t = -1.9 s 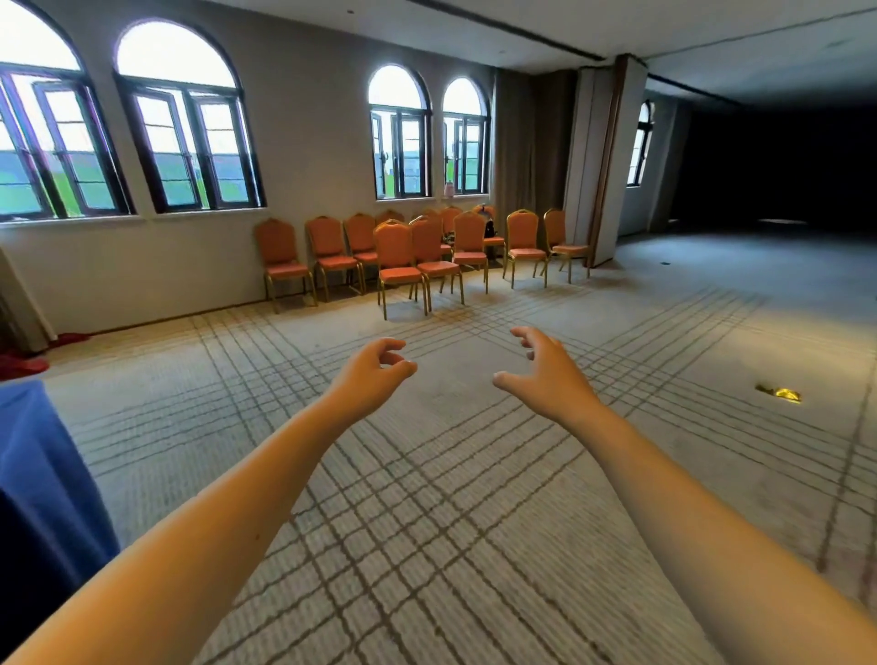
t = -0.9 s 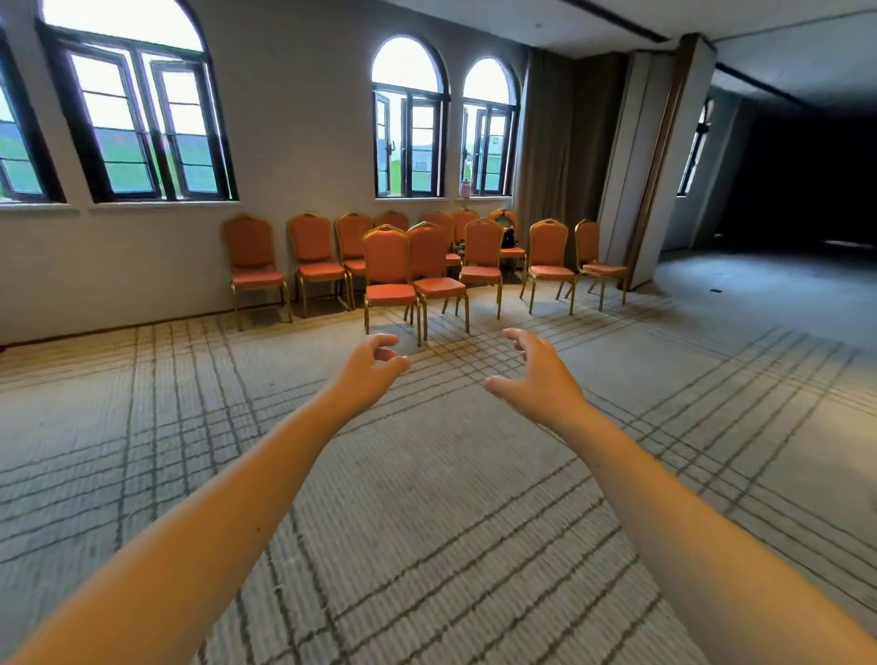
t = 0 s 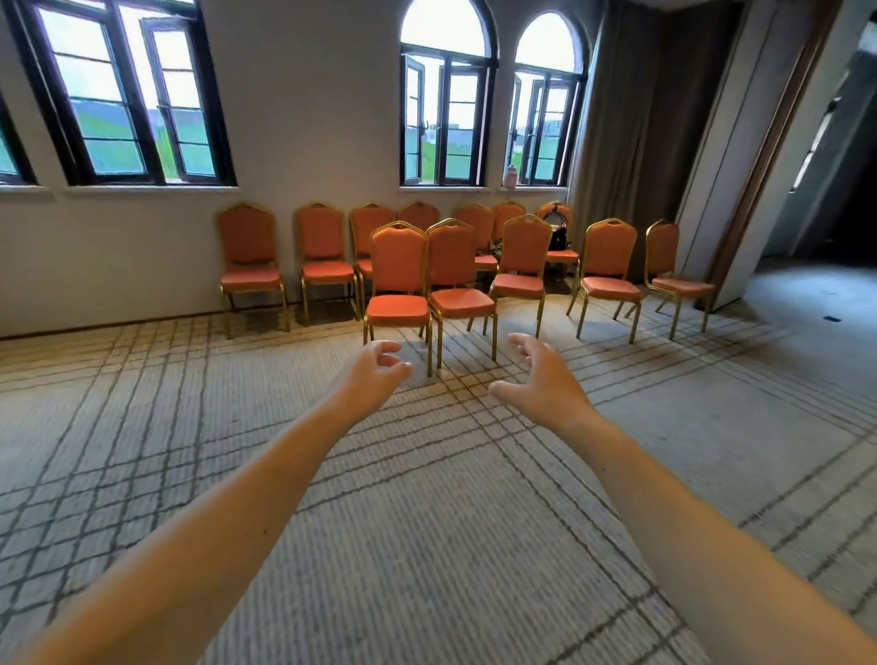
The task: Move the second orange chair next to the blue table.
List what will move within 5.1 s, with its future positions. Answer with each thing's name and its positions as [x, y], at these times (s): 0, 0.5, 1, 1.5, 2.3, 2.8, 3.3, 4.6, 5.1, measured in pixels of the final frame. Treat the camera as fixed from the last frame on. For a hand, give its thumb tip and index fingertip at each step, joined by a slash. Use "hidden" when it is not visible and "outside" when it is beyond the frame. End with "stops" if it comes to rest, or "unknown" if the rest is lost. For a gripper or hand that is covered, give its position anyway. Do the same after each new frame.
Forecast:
orange banquet chair with gold frame: [397, 302] [397, 302] [397, 302] [397, 302] [397, 302] [397, 302] [398, 305] [384, 306] [379, 307]
left hand: [410, 358]/[399, 345] [453, 268]/[445, 263] [456, 239]/[448, 237] [434, 239]/[429, 239] [411, 255]/[406, 259] [407, 292]/[404, 294] [402, 311]/[403, 322] [381, 312]/[377, 323] [372, 311]/[371, 322]
right hand: [488, 383]/[508, 332] [491, 278]/[503, 253] [479, 244]/[486, 227] [453, 243]/[456, 232] [425, 252]/[422, 247] [418, 282]/[416, 283] [416, 309]/[423, 308] [397, 308]/[402, 311] [385, 298]/[385, 298]

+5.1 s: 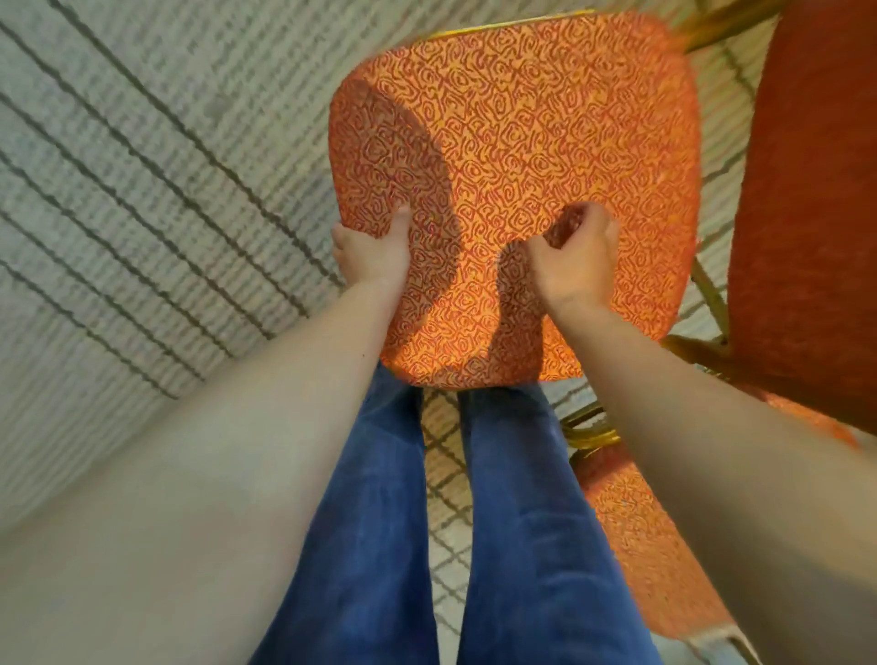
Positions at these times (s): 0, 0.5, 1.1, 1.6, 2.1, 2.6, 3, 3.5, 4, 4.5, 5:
orange banquet chair with gold frame: [518, 192] [520, 197] [520, 195] [516, 197] [459, 195] [227, 359] outside outside hidden hidden hidden
left hand: [402, 204]/[353, 223] [401, 197]/[343, 223] [398, 204]/[374, 213] [390, 202]/[370, 212] [238, 209]/[248, 227] unknown
right hand: [534, 237]/[572, 213] [617, 190]/[698, 160] [634, 178]/[648, 173] [636, 174]/[645, 175] [645, 112]/[659, 133] unknown

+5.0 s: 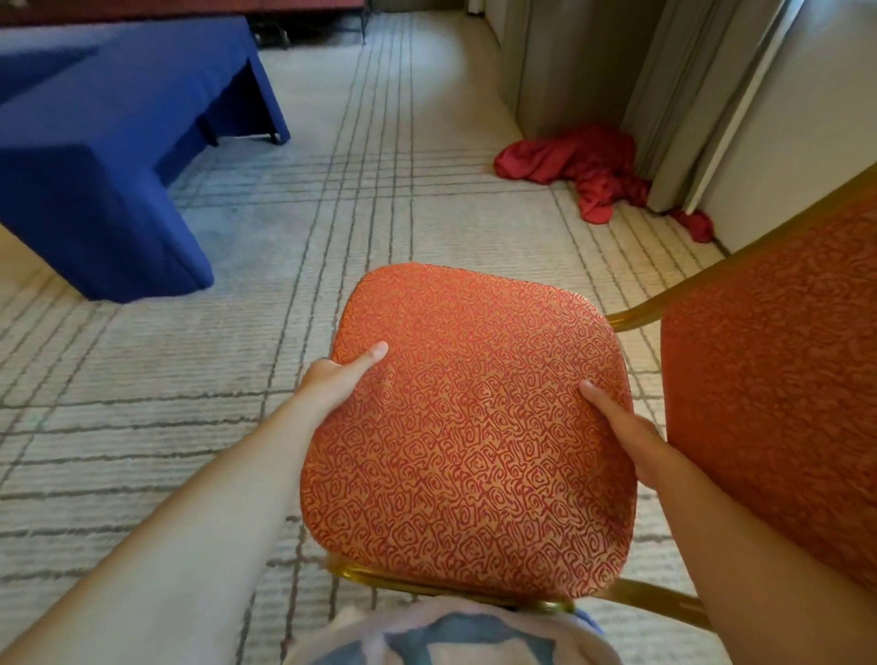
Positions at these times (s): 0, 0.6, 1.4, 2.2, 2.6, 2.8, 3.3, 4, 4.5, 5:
orange banquet chair with gold frame: [476, 428] [448, 230] [408, 118] [410, 71] [397, 37] [397, 28] [390, 13] outside outside outside
left hand: [387, 343]/[367, 376] [390, 177]/[379, 210] [365, 76]/[361, 107] [376, 38]/[370, 67] [368, 8]/[362, 29] [368, 1]/[362, 21] outside/[361, 10] outside outside outside
right hand: [581, 380]/[585, 401] [510, 194]/[518, 232] [450, 91]/[458, 120] [441, 51]/[450, 77] [426, 17]/[435, 37] [425, 9]/[435, 26] outside/[421, 15] outside outside outside

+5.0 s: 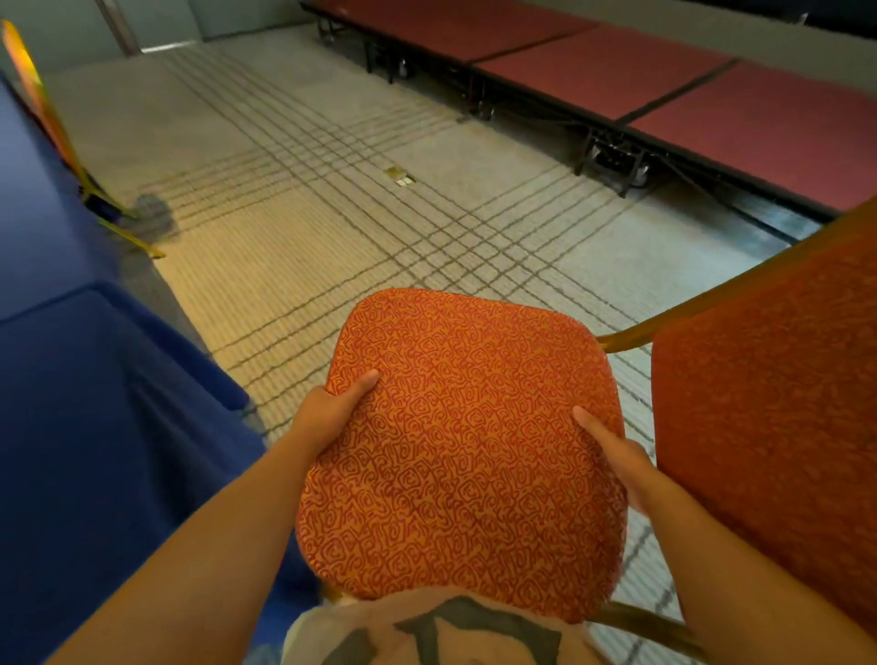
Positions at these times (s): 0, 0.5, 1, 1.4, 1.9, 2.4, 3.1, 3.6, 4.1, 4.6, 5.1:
orange banquet chair with gold frame: [469, 446] [378, 280] [312, 205] [248, 184] [185, 133] [175, 139] [194, 205] [199, 210] [205, 206] stops
left hand: [376, 371]/[363, 398] [281, 203]/[274, 234] [224, 140]/[221, 178] [158, 122]/[159, 159] [91, 74]/[97, 109] [91, 92]/[98, 128] [135, 185]/[135, 206] [141, 190]/[136, 212] [154, 153]/[156, 151] [139, 101]/[142, 105] [160, 68]/[166, 75]
right hand: [572, 407]/[579, 425] [435, 212]/[453, 244] [347, 133]/[365, 165] [272, 118]/[294, 147] [203, 75]/[224, 100] [186, 89]/[204, 105] [208, 166]/[218, 173] [214, 171]/[236, 178] [189, 144]/[198, 150] [177, 107]/[177, 108] [186, 77]/[178, 77]

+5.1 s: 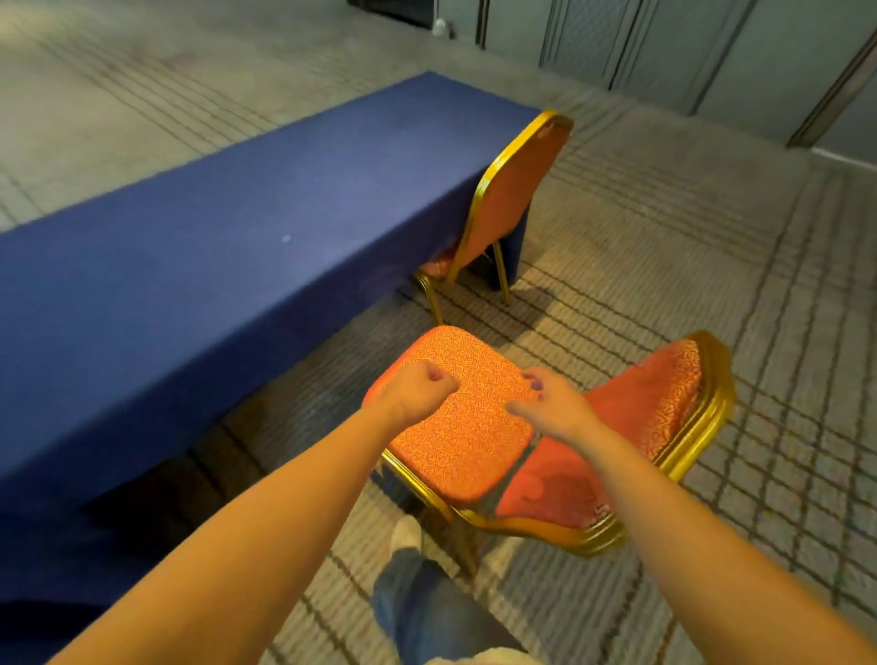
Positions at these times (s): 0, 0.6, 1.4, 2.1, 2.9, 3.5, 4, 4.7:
orange banquet chair with gold frame: [466, 418] [466, 418] [479, 418] [482, 414] [442, 343] [410, 299] [402, 274] [442, 192]
left hand: [457, 379]/[452, 393] [515, 383]/[514, 401] [548, 455]/[534, 473] [545, 462]/[522, 499] [462, 379]/[446, 421] [366, 297]/[351, 329] [349, 282]/[336, 306] [386, 189]/[381, 193]
right hand: [504, 407]/[519, 378] [568, 383]/[569, 350] [607, 393]/[592, 380] [592, 388]/[597, 383] [529, 317]/[551, 328] [434, 246]/[452, 253] [418, 235]/[425, 244] [450, 173]/[442, 175]

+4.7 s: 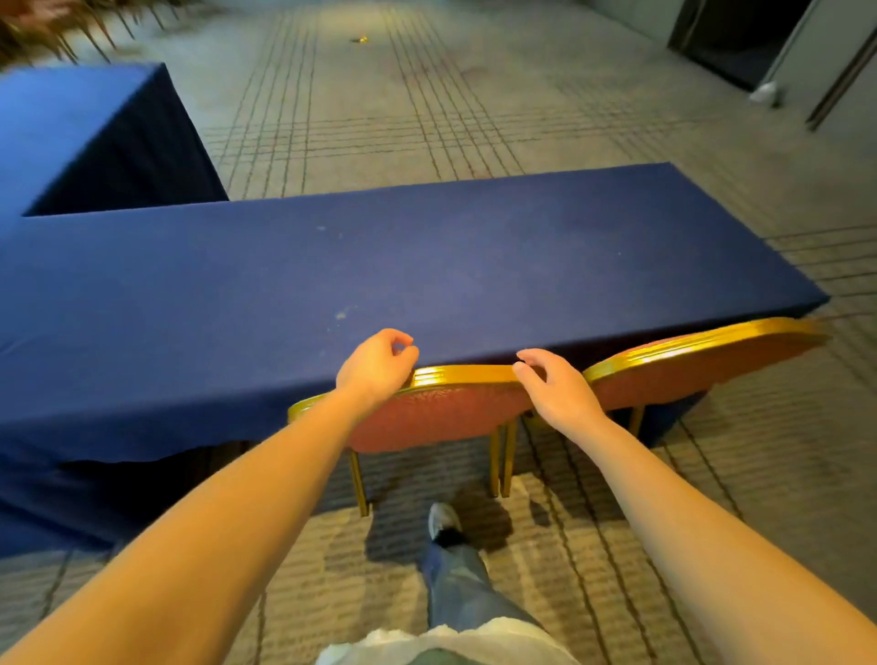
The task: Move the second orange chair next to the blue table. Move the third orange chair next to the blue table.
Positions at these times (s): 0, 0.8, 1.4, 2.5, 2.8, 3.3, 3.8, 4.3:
left hand: [411, 348]/[411, 344] [858, 301]/[837, 270] outside outside outside outside outside outside
right hand: [516, 362]/[516, 352] outside outside outside outside outside outside outside

